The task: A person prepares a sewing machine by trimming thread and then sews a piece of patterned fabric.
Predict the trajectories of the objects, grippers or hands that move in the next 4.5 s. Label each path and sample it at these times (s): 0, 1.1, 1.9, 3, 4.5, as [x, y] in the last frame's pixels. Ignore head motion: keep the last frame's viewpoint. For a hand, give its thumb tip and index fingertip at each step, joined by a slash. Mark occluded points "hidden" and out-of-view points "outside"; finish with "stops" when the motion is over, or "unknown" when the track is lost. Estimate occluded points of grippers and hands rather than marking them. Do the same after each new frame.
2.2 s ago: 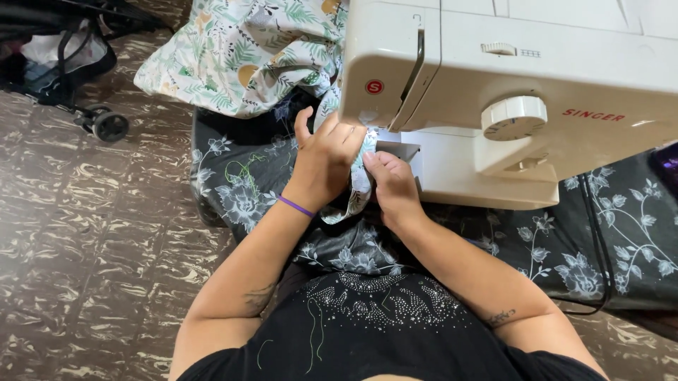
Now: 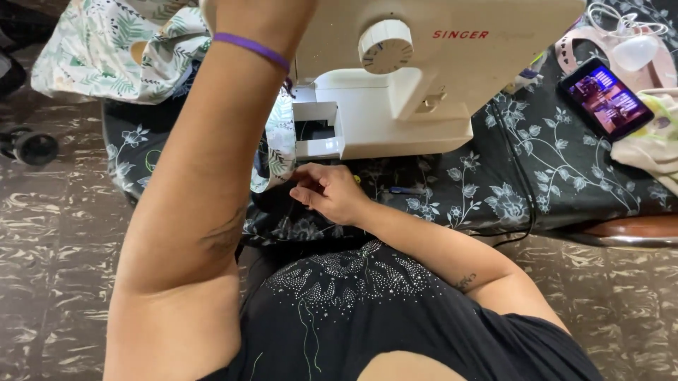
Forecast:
green sewing thread: hidden [314, 145] [319, 173] outside outside
left hand: outside [289, 194]/[304, 178] [299, 100]/[315, 106] outside outside
right hand: [292, 190]/[291, 179] [323, 100]/[304, 89] [351, 197]/[337, 204] [494, 131]/[488, 126] [559, 79]/[602, 49]

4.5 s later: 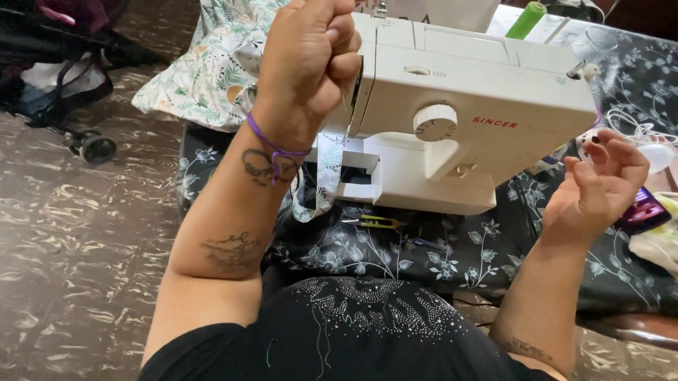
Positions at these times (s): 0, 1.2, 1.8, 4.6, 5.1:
green sewing thread: [366, 21] [409, 45] [352, 104] outside [387, 3]
left hand: [355, 6]/[328, 17] [327, 176]/[351, 166] [307, 174]/[324, 164] outside/[404, 4] [361, 15]/[347, 26]
right hand: [578, 167]/[615, 149] [424, 70]/[411, 61] [399, 31]/[405, 34] unknown

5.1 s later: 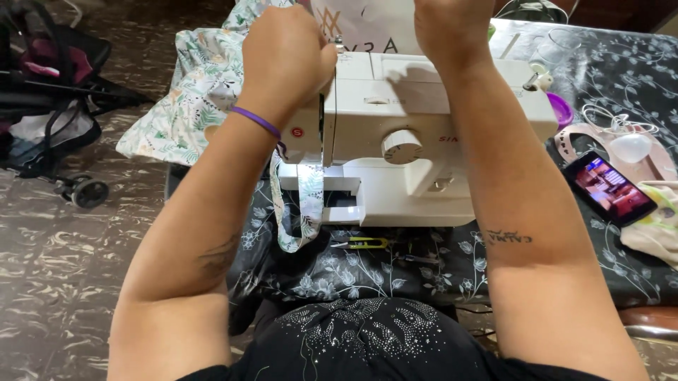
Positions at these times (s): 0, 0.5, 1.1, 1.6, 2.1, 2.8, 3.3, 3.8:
green sewing thread: [344, 37] [337, 35] [314, 36] [329, 43] [342, 44] [308, 44] [299, 50] [298, 65]
left hand: [321, 51]/[308, 63] [303, 29]/[295, 38] outside/[295, 1] outside outside [246, 30]/[259, 36] [249, 60]/[262, 67] [255, 75]/[270, 84]

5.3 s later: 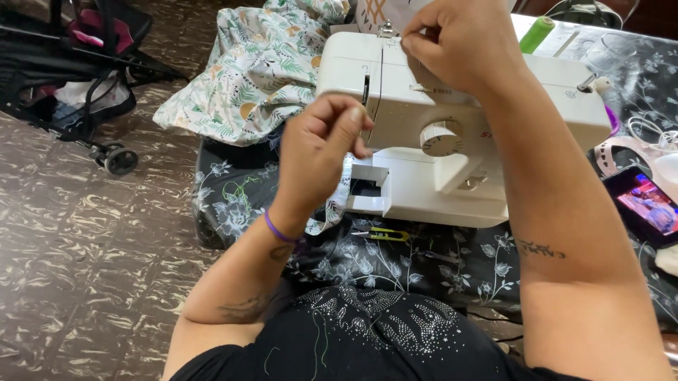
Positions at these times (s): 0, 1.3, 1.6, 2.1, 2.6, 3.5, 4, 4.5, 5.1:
green sewing thread: [379, 85] [353, 216] [356, 214] [365, 182] [408, 245] [378, 218] [361, 192] [345, 150] [348, 159]
left hand: [358, 112]/[365, 120] [361, 184]/[379, 165] [367, 157]/[382, 162] [329, 144]/[342, 148] [357, 56]/[381, 45] [339, 230]/[362, 212] [343, 223]/[353, 210] [310, 140]/[318, 138] [316, 165]/[324, 162]
right hand: [415, 39]/[407, 43] [356, 245]/[338, 246] [357, 253]/[341, 252] [402, 230]/[394, 212] [419, 233]/[411, 216] [397, 231]/[390, 214] [367, 174]/[369, 172] [388, 150]/[394, 163] [381, 151]/[387, 169]

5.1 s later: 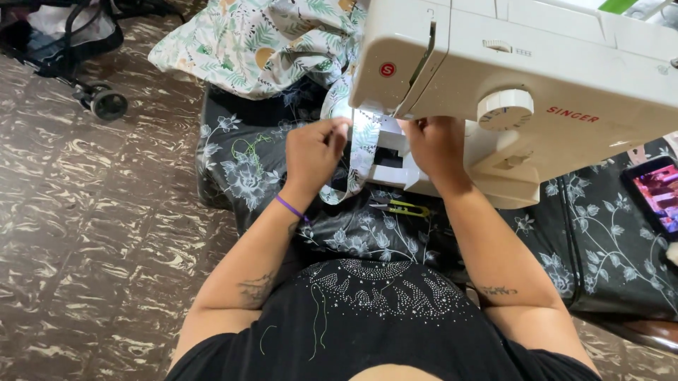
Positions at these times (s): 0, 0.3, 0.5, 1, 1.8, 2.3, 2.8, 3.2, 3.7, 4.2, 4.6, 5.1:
green sewing thread: [376, 123] [373, 117] [374, 118] [374, 136] [381, 177] [382, 191] [424, 192] [435, 198] [440, 207] [435, 209] [421, 206] [421, 201]
left hand: [343, 127]/[350, 125] [333, 111]/[341, 106] [337, 117]/[347, 113] [358, 152]/[357, 149] [368, 190]/[377, 188] [352, 177]/[360, 170] [350, 165]/[356, 162] [360, 178]/[369, 174] [366, 198]/[376, 194] [410, 251]/[421, 232] [424, 254]/[447, 226] [407, 221]/[414, 203]
right hand: [412, 116]/[416, 138] [414, 115]/[416, 132] [410, 119]/[411, 132] [389, 131]/[390, 136] [380, 193]/[379, 188] [405, 209]/[402, 209] [433, 232]/[427, 234] [438, 242]/[431, 244] [443, 254]/[435, 255] [431, 247]/[424, 248] [420, 262]/[414, 259] [416, 230]/[410, 234]

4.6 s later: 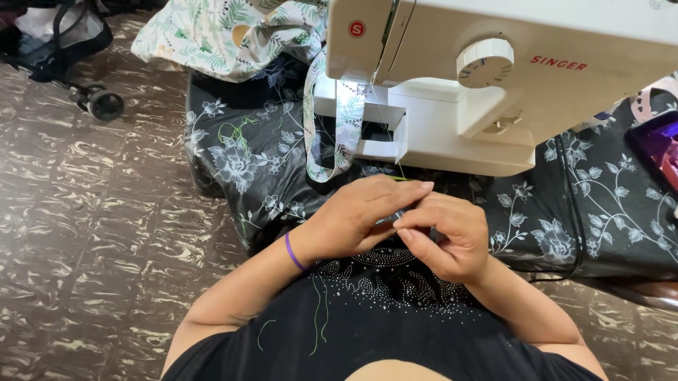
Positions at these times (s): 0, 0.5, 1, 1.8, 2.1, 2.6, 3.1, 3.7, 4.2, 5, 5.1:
yellow-green thread snips: [398, 179] [398, 179] [398, 179] [398, 179] [398, 179] [398, 179] [386, 178] [414, 198] [391, 211] stops
green sewing thread: [400, 169] [403, 167] [388, 165] [379, 177] [389, 180] [378, 179] [352, 165] [344, 173] [361, 177] [375, 183] [377, 185]
left hand: [408, 220]/[428, 188] [391, 189]/[397, 170] [387, 182]/[389, 164] [372, 176]/[369, 179] [388, 190]/[388, 180] [379, 178]/[376, 176] [341, 177]/[340, 190] [322, 177]/[339, 189] [340, 174]/[357, 187] [366, 175]/[375, 190] [369, 178]/[376, 195]
right hand: [402, 226]/[397, 224] [400, 197]/[395, 202] [391, 177]/[386, 182] [387, 183]/[380, 183] [387, 186]/[380, 185] [375, 185]/[371, 183] [401, 188]/[401, 176] [410, 203]/[437, 215] [411, 203]/[409, 223] [401, 197]/[376, 220] [405, 192]/[379, 213]

